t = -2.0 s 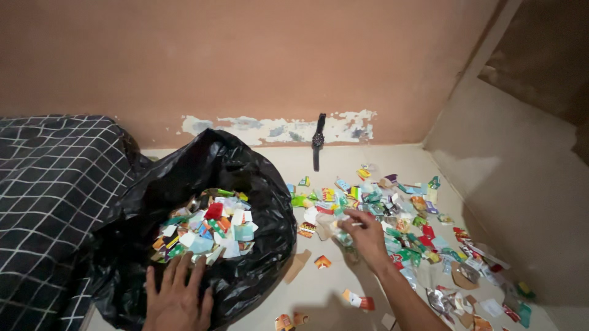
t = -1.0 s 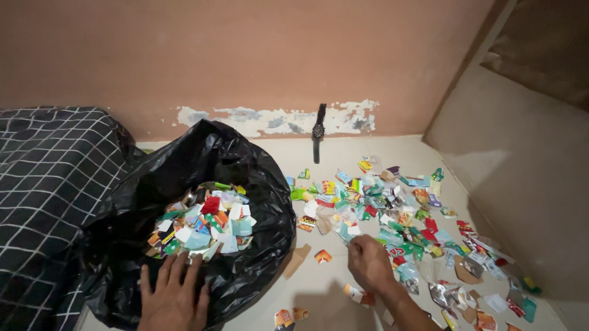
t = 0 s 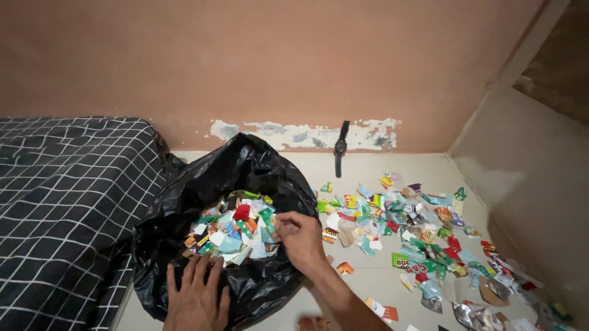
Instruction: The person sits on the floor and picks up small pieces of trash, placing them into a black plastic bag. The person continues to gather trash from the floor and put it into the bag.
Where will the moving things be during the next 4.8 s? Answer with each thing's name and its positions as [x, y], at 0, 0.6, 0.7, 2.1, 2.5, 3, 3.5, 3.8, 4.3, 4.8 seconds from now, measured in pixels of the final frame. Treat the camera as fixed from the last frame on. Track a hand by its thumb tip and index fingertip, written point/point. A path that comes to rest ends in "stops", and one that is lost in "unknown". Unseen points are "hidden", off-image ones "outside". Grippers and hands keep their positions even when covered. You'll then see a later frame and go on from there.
brown cardboard piece: [317, 272] [317, 272] [317, 272] [341, 229] [314, 195] [249, 196] [238, 201] stops
left hand: [225, 292]/[219, 256] [226, 292]/[220, 254] [227, 291]/[221, 254] [227, 289]/[221, 252] [225, 288]/[219, 250] [216, 292]/[208, 254] [217, 287]/[208, 248] [230, 270]/[221, 227] [278, 250]/[275, 215] [304, 268]/[307, 240]
right hand: [276, 224]/[274, 220] [291, 226]/[292, 204] [299, 222]/[302, 202] [364, 222]/[362, 219] [339, 195]/[337, 193] [273, 196]/[271, 192] [266, 208]/[270, 191] [283, 214]/[290, 185] [352, 210]/[352, 177] [374, 239]/[375, 216]

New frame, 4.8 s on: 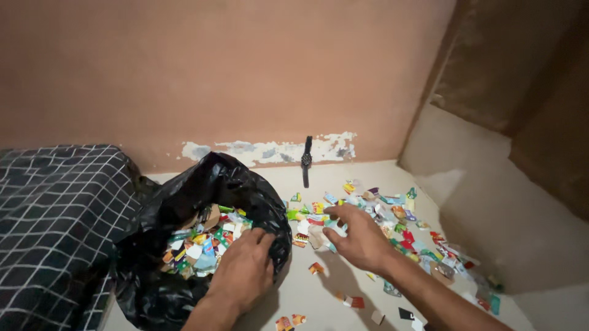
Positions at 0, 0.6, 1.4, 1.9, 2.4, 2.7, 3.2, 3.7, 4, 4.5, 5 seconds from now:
orange and black paper scrap: [283, 324] [283, 324] [280, 324] [281, 325] [278, 327] [277, 329] [286, 305] [244, 258] [217, 228] hidden hidden
small orange paper scrap: [298, 319] [298, 319] [298, 319] [293, 315] [294, 315] [295, 313] [299, 275] [277, 235] [245, 219] hidden hidden
left hand: [268, 263]/[270, 238] [269, 308]/[268, 280] outside/[278, 319] outside/[278, 318] outside/[278, 328] outside/[275, 329] [285, 307]/[283, 308] [250, 247]/[245, 249] [216, 229]/[209, 232] [194, 227]/[189, 223] [225, 226]/[210, 201]
right hand: [326, 231]/[327, 212] [308, 283]/[307, 272] [299, 328]/[295, 311] [302, 321]/[300, 315] [303, 318]/[303, 315] [304, 315]/[304, 317] [305, 282]/[306, 281] [285, 240]/[284, 236] [253, 223]/[252, 220] [245, 219]/[242, 211] [281, 225]/[277, 207]

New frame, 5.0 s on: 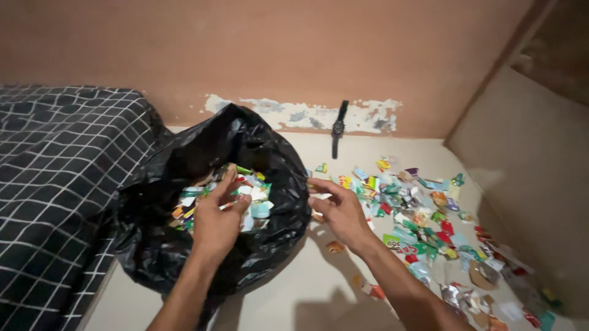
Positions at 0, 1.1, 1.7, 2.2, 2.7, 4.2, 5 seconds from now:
white scrap with orange tip: [362, 284] [362, 284] [367, 282] [368, 282] [365, 272] [221, 204] hidden
red-orange striped carton scrap: [376, 291] [376, 291] [375, 289] [378, 287] [378, 273] [283, 191] [254, 205]
left hand: [249, 198]/[234, 168] [358, 274]/[363, 260] [361, 282]/[364, 280] [364, 281]/[365, 281] [369, 268]/[367, 260] [214, 209]/[214, 215] [200, 210]/[178, 179]
right hand: [311, 203]/[308, 183] [391, 287]/[388, 279] [382, 289]/[383, 285] [385, 283]/[388, 287] [388, 270]/[388, 271] [283, 188]/[284, 187] [274, 203]/[273, 179]

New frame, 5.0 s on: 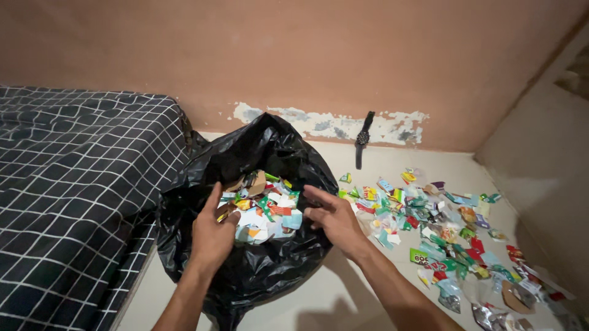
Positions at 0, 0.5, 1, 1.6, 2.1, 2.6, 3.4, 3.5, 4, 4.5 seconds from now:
silvery blue foil wrapper: [449, 296] [449, 296] [449, 296] [449, 296] [449, 296] [456, 297] [468, 298] [463, 294] [451, 252] [382, 214]
pink, white and red wrapper: hidden hidden hidden hidden hidden [527, 316] [513, 307] [512, 302] [502, 263] [459, 220]
left hand: [236, 215]/[216, 184] [283, 204]/[270, 174] [371, 222]/[362, 198] [447, 266]/[437, 239] [467, 290]/[466, 264] outside/[500, 297] [475, 307]/[485, 281] [462, 301]/[474, 277] [449, 267]/[465, 241] [389, 227]/[400, 196]
right hand: [308, 212]/[306, 188] [352, 211]/[349, 187] [450, 229]/[440, 216] [534, 278]/[521, 265] [535, 311]/[527, 296] [511, 326]/[523, 299] [517, 306]/[512, 309] [518, 303]/[512, 308] [511, 270]/[503, 270] [464, 223]/[455, 225]

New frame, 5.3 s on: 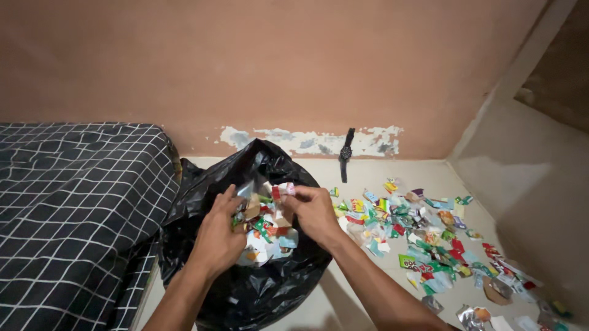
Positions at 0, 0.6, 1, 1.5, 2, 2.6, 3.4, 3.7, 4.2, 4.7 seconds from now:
left hand: [235, 230]/[239, 197] [228, 233]/[229, 205] [227, 239]/[220, 198] [247, 237]/[235, 194] [350, 234]/[338, 207] [422, 243]/[417, 215] [433, 292]/[436, 270] [428, 310]/[435, 293] [430, 315]/[436, 308] [424, 298]/[427, 300]
right hand: [285, 199]/[281, 199] [283, 205]/[281, 208] [278, 217]/[279, 189] [320, 213]/[324, 185] [426, 223]/[431, 200] [504, 234]/[503, 219] [498, 298]/[492, 288] [489, 311]/[486, 296] [479, 322]/[477, 304] [476, 315]/[476, 315]

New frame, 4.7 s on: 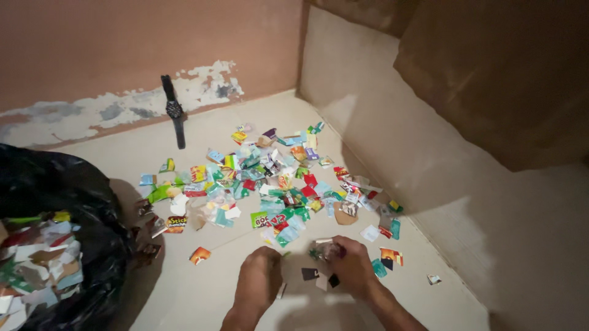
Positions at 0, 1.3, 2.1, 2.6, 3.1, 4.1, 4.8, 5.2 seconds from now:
crumpled silver and orange wrapper: [325, 249] [55, 234] outside hidden hidden hidden hidden hidden
left hand: [276, 261]/[279, 261] outside outside outside [60, 277]/[49, 256] [229, 238]/[225, 214] [228, 231]/[233, 219] [228, 234]/[231, 221]
right hand: [329, 252]/[330, 251] [55, 245]/[59, 246] outside [15, 258]/[3, 228] [188, 215]/[185, 196] [285, 223]/[287, 202] [286, 228]/[279, 218] [294, 226]/[285, 220]

